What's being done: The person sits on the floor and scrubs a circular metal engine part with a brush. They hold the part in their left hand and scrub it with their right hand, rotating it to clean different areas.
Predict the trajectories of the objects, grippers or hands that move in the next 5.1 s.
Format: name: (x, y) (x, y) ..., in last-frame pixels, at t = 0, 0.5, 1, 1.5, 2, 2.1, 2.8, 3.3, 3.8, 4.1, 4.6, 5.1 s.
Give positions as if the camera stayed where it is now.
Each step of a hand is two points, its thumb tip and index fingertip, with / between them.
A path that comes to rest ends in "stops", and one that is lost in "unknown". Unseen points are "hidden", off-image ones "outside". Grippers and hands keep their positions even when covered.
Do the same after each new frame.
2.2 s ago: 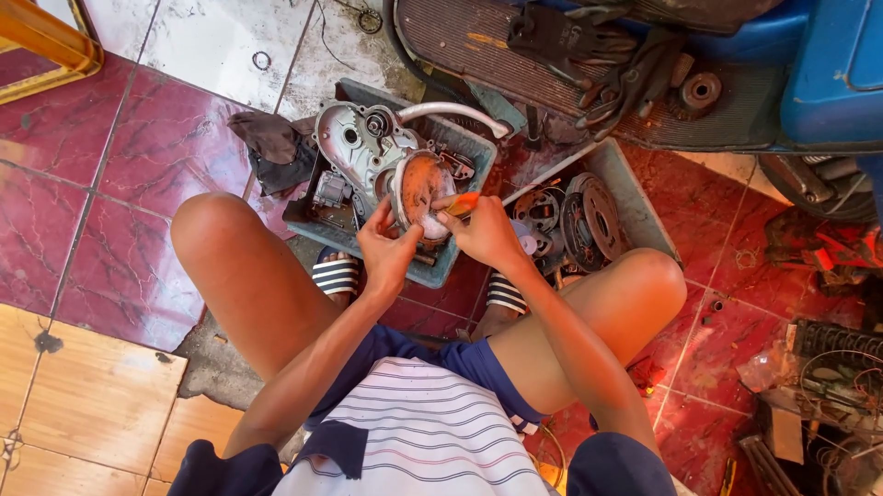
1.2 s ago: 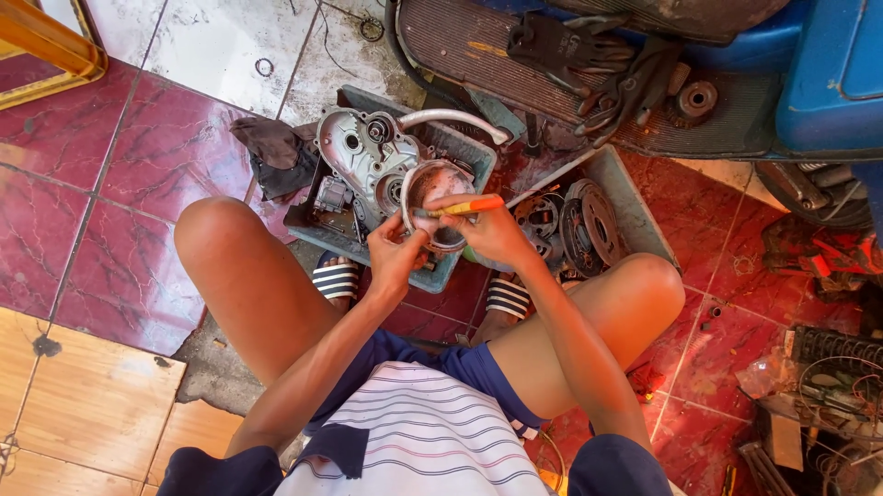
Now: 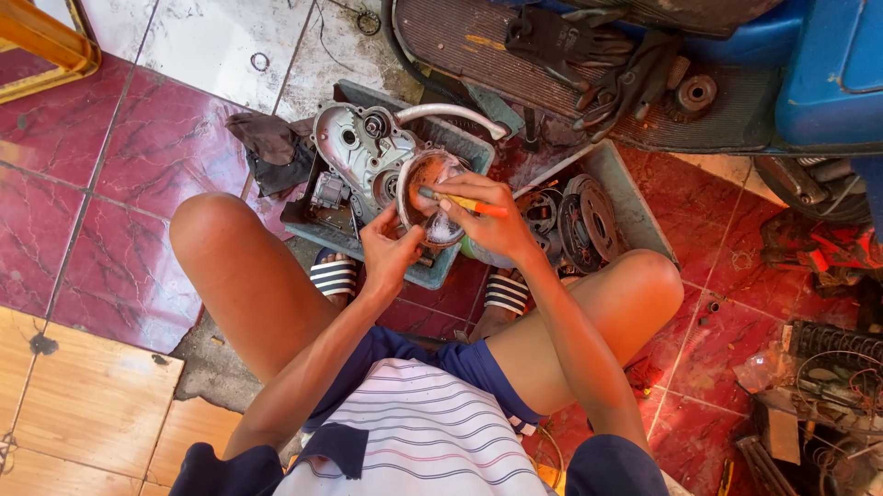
round metal engine part: (435, 198) (444, 198) (438, 190) (445, 199) (442, 190) (441, 191) (435, 189) (443, 198) (430, 185) (434, 186) (433, 190) (422, 183)
orange-handled brush: (462, 203) (482, 185) (476, 209) (475, 200) (499, 186) (491, 192) (472, 211) (477, 199) (473, 222) (479, 195) (472, 198) (510, 171)
left hand: (419, 230)/(407, 192) (427, 228)/(422, 197) (423, 223)/(424, 197) (432, 230)/(420, 188) (424, 227)/(411, 179) (427, 225)/(412, 179) (426, 223)/(398, 181) (434, 232)/(406, 189) (419, 219)/(392, 176) (422, 221)/(395, 178) (420, 229)/(393, 182) (408, 219)/(407, 212)
right hand: (442, 201)/(431, 189) (456, 181)/(455, 163) (459, 209)/(454, 211) (449, 181)/(445, 190) (483, 167)/(477, 171) (472, 177)/(466, 178) (460, 196)/(449, 205) (458, 182)/(452, 181) (453, 217)/(448, 220) (462, 184)/(459, 183) (454, 185)/(454, 197) (509, 152)/(494, 159)

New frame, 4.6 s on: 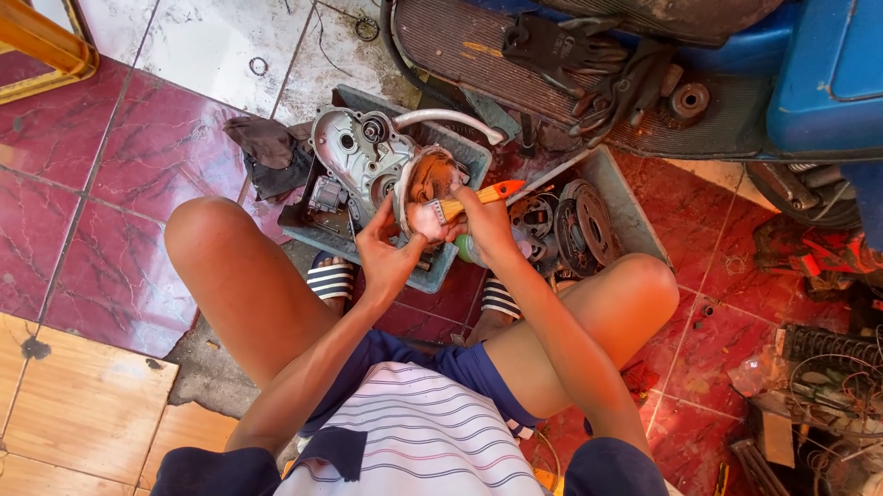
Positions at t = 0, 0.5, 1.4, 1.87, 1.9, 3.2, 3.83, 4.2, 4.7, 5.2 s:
round metal engine part: (430, 194) (420, 187) (439, 199) (443, 203) (443, 203) (446, 218) (449, 219) (443, 213) stops
orange-handled brush: (469, 203) (508, 176) (471, 207) (476, 201) (475, 203) (461, 210) (468, 201) (462, 204) (461, 202) (468, 197)
left hand: (418, 232)/(391, 186) (406, 223)/(405, 216) (428, 229)/(427, 214) (431, 235)/(428, 211) (431, 235)/(427, 209) (431, 244)/(433, 235) stops
right hand: (452, 189)/(451, 201) (507, 157)/(491, 164) (450, 198)/(453, 180) (458, 188)/(466, 207) (455, 189)/(461, 210) (443, 205)/(450, 232) (451, 190)/(459, 218) (443, 194)/(449, 229) (444, 192)/(451, 220) (448, 187)/(451, 201)

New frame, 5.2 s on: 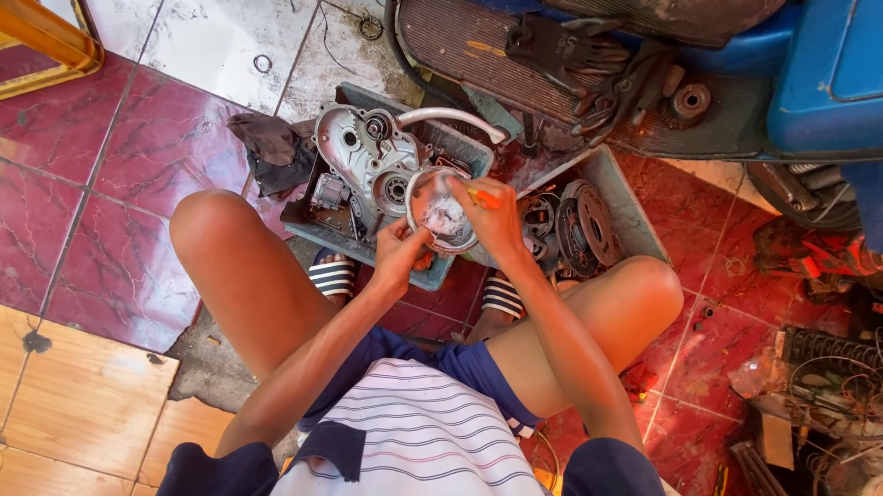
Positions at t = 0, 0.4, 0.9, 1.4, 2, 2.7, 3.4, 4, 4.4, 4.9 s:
round metal engine part: (444, 209) (443, 209) (446, 213) (448, 207) (435, 191) (434, 198) (438, 225) (453, 244) (435, 232) (433, 175)
orange-handled brush: (470, 194) (468, 194) (463, 204) (471, 207) (471, 201) (473, 205) (466, 247) (482, 251) (490, 237) (506, 151)
left hand: (430, 236)/(432, 227) (430, 233)/(433, 219) (429, 239)/(433, 230) (430, 236)/(433, 229) (426, 226)/(413, 186) (431, 233)/(410, 188) (420, 261)/(421, 250) (430, 276)/(431, 268) (410, 267)/(410, 258) (413, 220)/(415, 206)
right hand: (451, 183)/(454, 198) (447, 189)/(457, 212) (447, 196)/(456, 219) (457, 203)/(467, 226) (455, 190)/(468, 214) (457, 191)/(465, 215) (445, 231)/(453, 260) (457, 247)/(462, 263) (464, 235)/(469, 253) (494, 125)/(489, 141)

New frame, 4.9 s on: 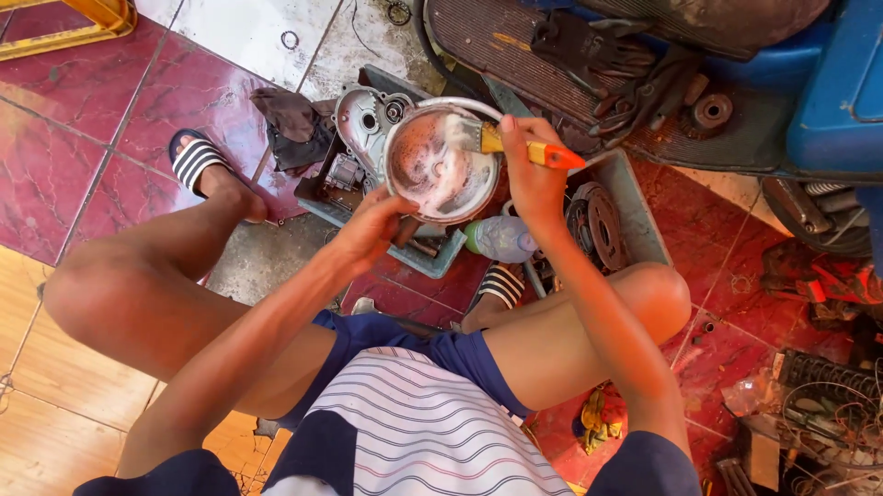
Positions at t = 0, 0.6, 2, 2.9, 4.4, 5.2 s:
round metal engine part: (441, 164) (429, 152) (418, 150) (411, 145) stops
orange-handled brush: (517, 146) (487, 130) (463, 143) (454, 175) (459, 192) (451, 176)
left hand: (417, 208)/(421, 194) (378, 140)/(428, 153) (385, 142)/(387, 142) (378, 141)/(391, 138) (365, 154)/(392, 152) (367, 143)/(390, 136)
right hand: (507, 118)/(500, 134) (455, 109)/(461, 117) (444, 135)/(439, 134) (423, 167)/(419, 175) (431, 180)/(422, 175) (434, 166)/(423, 162)

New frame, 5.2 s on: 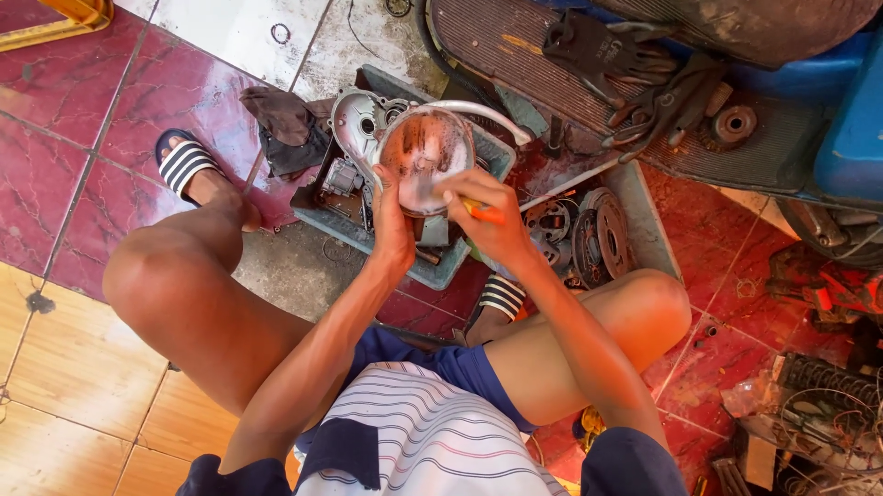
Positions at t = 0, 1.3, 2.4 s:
round metal engine part: (425, 161) (429, 155) (438, 176)
orange-handled brush: (464, 204) (461, 217) (469, 184)
left hand: (376, 165)/(397, 153) (377, 159)/(404, 143) (400, 179)/(399, 159)
right hand: (446, 194)/(434, 189) (436, 222)/(428, 204) (449, 176)/(438, 167)

